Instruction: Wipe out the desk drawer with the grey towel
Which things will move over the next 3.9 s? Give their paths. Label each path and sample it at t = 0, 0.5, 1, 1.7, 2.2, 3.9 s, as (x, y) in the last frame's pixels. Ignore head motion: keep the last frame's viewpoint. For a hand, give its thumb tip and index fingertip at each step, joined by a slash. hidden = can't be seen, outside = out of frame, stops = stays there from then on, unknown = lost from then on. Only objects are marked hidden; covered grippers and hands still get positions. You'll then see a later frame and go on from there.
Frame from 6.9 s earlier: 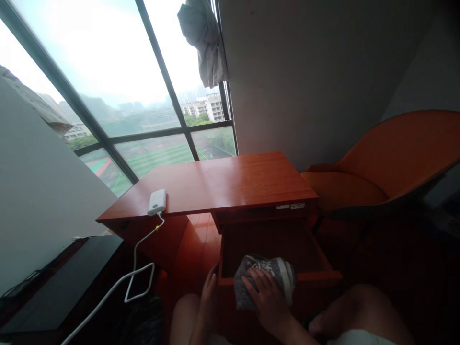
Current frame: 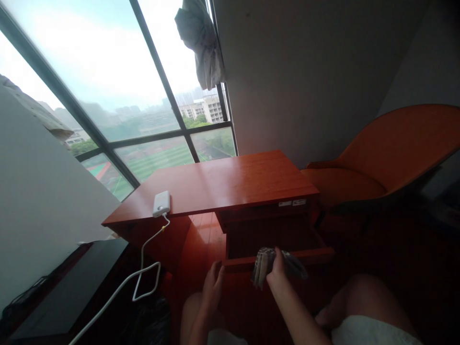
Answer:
grey patterned towel: (272, 265) (306, 259) (319, 257) (316, 251) hidden (258, 270)
left hand: (224, 267)/(224, 263) (223, 267)/(223, 262) (224, 268)/(223, 263) (227, 277)/(222, 266) (226, 279)/(222, 268) (215, 278)/(220, 271)
right hand: (275, 247)/(274, 254) (306, 243)/(309, 252) (318, 242)/(327, 248) (315, 255)/(317, 242) unknown

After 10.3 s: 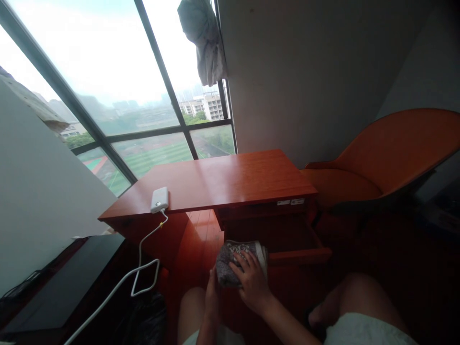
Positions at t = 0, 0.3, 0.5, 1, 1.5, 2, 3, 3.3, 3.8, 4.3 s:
grey patterned towel: (239, 262) (264, 267) (283, 275) (279, 296) (286, 291) (293, 288) (284, 284) (280, 283) (285, 296) (288, 301)
red-brown wooden desk drawer: (275, 247) (275, 247) (273, 245) (270, 234) (264, 222) (264, 217) stops
left hand: (213, 269)/(223, 263) (225, 271)/(219, 262) (225, 265)/(219, 260) (227, 241)/(223, 239) (226, 227)/(225, 225) (252, 258)/(253, 255) (282, 288)/(282, 270) (279, 288)/(277, 273) (278, 289)/(274, 276) unknown
right hand: (236, 286)/(228, 264) (274, 294)/(258, 276) (292, 305)/(281, 283) (297, 301)/(287, 281) (295, 288)/(292, 282) (302, 280)/(300, 283) (297, 287)/(291, 273) (286, 296)/(283, 282) (292, 296)/(288, 283) (288, 292)/(281, 296)

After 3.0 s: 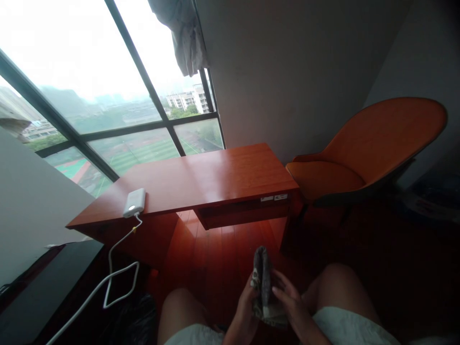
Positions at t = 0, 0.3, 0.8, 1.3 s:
grey patterned towel: (263, 284) (260, 282) (265, 294) (267, 300)
right hand: (275, 286)/(272, 271) (266, 295)/(265, 280) (273, 294)/(269, 280) (267, 292)/(261, 295)

